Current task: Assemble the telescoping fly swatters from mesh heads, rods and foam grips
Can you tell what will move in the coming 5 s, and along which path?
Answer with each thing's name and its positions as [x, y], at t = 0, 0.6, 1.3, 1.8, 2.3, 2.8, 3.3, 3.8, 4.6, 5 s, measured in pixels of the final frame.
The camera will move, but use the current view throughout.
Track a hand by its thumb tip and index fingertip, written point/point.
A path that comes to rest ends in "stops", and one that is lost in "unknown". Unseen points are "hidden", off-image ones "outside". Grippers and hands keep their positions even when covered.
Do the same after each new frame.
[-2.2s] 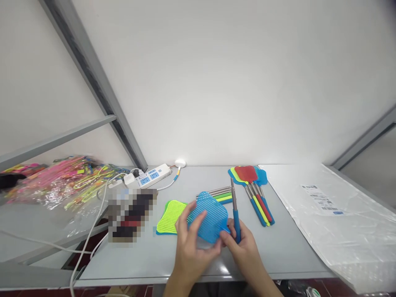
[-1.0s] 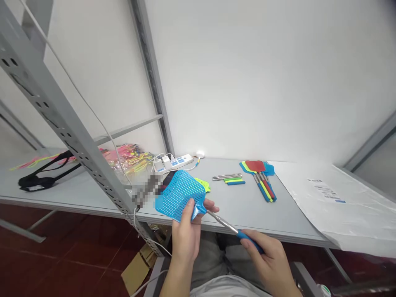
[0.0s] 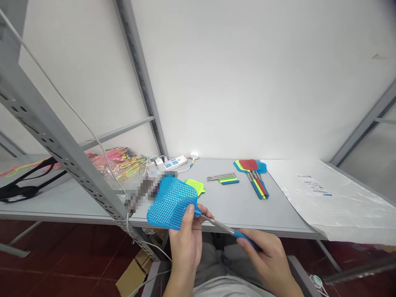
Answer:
blue mesh swatter head: [173, 203] [178, 197] [190, 200] [198, 190] [192, 178] [187, 177] [196, 184] [195, 183] [193, 186] [195, 186]
telescoping rod with blue grip: [233, 233] [234, 232] [241, 225] [241, 225] [222, 206] [221, 198] [227, 205] stops
left hand: [193, 206]/[195, 207] [196, 206]/[201, 209] [205, 204]/[207, 201] [214, 201]/[221, 204] [193, 179]/[199, 178] [196, 179]/[200, 179] [208, 190]/[210, 188] [208, 189]/[217, 189] [202, 190]/[215, 190] [206, 189]/[218, 190]
right hand: [239, 240]/[235, 238] [243, 241]/[238, 237] [252, 235]/[248, 227] [243, 229]/[240, 227] [224, 213]/[221, 209] [222, 198]/[219, 202] [230, 208]/[228, 208] [230, 207]/[228, 207] [229, 210]/[225, 207] [230, 208]/[229, 205]

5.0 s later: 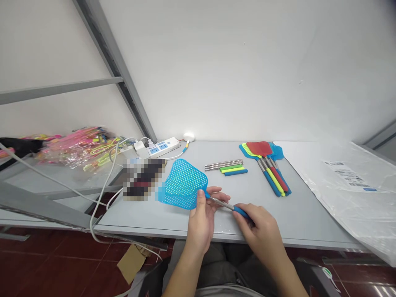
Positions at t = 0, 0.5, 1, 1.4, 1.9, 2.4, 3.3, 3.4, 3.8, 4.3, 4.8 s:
blue mesh swatter head: [184, 185] [190, 195] [157, 201] [141, 208] [129, 208] outside hidden hidden hidden hidden hidden
telescoping rod with blue grip: [233, 208] [242, 212] [239, 223] [264, 240] [264, 241] [204, 224] [196, 241] [179, 245] [160, 230] [153, 261] [177, 294]
left hand: [201, 189]/[219, 189] [216, 199]/[230, 198] [184, 202]/[200, 213] [184, 214]/[207, 218] [239, 229]/[255, 239] [115, 215]/[148, 216] [215, 270]/[243, 265] [195, 273]/[226, 261] [93, 233]/[134, 233] [61, 287]/[112, 280] [196, 281]/[226, 275]
right hand: [237, 213]/[234, 208] [223, 204]/[220, 207] [227, 220]/[233, 231] [261, 241]/[264, 247] [280, 247]/[294, 266] [327, 246]/[327, 246] [303, 256]/[306, 256] [298, 249]/[300, 252] [303, 235]/[313, 239] [333, 258]/[318, 242] outside

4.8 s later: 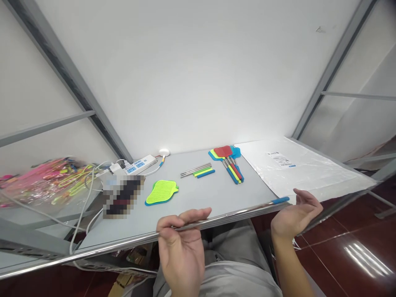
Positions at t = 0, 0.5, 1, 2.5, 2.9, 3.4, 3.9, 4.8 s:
blue mesh swatter head: hidden hidden hidden [73, 227] [106, 198] [101, 212] [111, 211] [104, 212]
telescoping rod with blue grip: [152, 235] [143, 239] [127, 242] [242, 203] [248, 199] [248, 202] [259, 200] [236, 204]
left hand: [163, 227]/[181, 224] [123, 235]/[147, 243] [119, 239]/[139, 247] [138, 209]/[154, 204] [146, 217]/[160, 199] [117, 215]/[134, 204] [104, 215]/[116, 206] [97, 218]/[112, 209]
right hand: [306, 208]/[301, 190] [256, 208]/[248, 207] [254, 201]/[252, 208] [261, 204]/[262, 202] [259, 203]/[260, 201] [257, 205]/[259, 201] [265, 203]/[271, 202] [246, 207]/[245, 206]

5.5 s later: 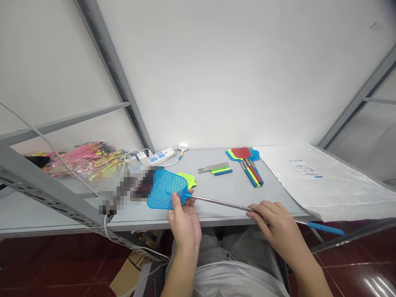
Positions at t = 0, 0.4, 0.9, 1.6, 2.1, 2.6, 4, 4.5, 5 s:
blue mesh swatter head: [168, 190] [149, 189] [168, 188] [176, 187] [186, 180] [194, 173] [244, 152] stops
telescoping rod with blue grip: [266, 213] [250, 204] [243, 215] [231, 217] [226, 223] [228, 217] [254, 164] [252, 166] [249, 160]
left hand: [172, 193]/[176, 189] [155, 192]/[161, 189] [181, 195]/[186, 192] [193, 199]/[204, 199] [196, 194]/[205, 198] [210, 196]/[217, 196] unknown
right hand: [254, 213]/[251, 211] [269, 210]/[267, 206] [241, 220]/[238, 215] [234, 225]/[231, 226] [229, 222]/[226, 239] [233, 220]/[228, 229] [257, 166]/[257, 165] [254, 169]/[255, 168] [250, 166]/[249, 165]

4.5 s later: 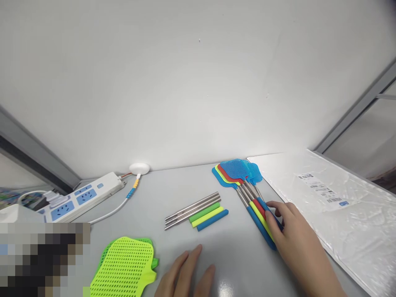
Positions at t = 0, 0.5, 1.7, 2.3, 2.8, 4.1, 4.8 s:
blue foam grip: [213, 219] [213, 219] [217, 235] outside outside [215, 279] [201, 261]
yellow-green foam grip: [208, 216] [208, 216] [208, 216] [208, 216] [208, 216] [206, 221] [217, 211]
silver telescoping rod: [194, 214] [194, 214] [194, 214] [194, 214] [194, 214] [195, 225] [221, 214]
right hand: [269, 212]/[266, 205] [275, 225]/[269, 218] [225, 251]/[210, 240] outside outside/[158, 285] [205, 222]/[212, 224] [221, 226]/[216, 216]

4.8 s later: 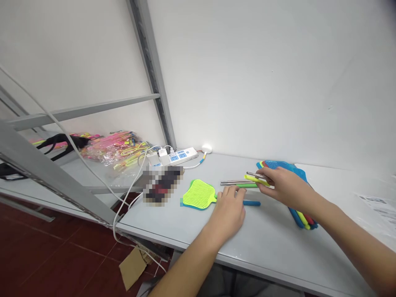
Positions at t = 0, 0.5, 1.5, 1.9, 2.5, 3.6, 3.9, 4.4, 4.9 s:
yellow-green foam grip: [257, 181] [242, 211] [249, 221] [254, 217] [251, 218] [248, 221] [230, 231] [167, 238] hidden
silver telescoping rod: [262, 177] [267, 211] [278, 184] [277, 196] [264, 200] [255, 208] [239, 212] [157, 216] [171, 212]
left hand: [242, 203]/[247, 192] [242, 217]/[249, 231] [249, 222]/[254, 226] [250, 224]/[249, 211] [237, 217]/[234, 205] [242, 217]/[240, 205] [234, 222]/[229, 203] [153, 218]/[164, 215] [169, 215]/[178, 213]
right hand: [260, 183]/[258, 179] [250, 205]/[248, 208] [269, 177]/[262, 192] [270, 175]/[265, 194] [256, 182]/[254, 201] [242, 192]/[244, 210] [225, 195]/[229, 214] [195, 212]/[199, 191] [199, 208]/[199, 194]

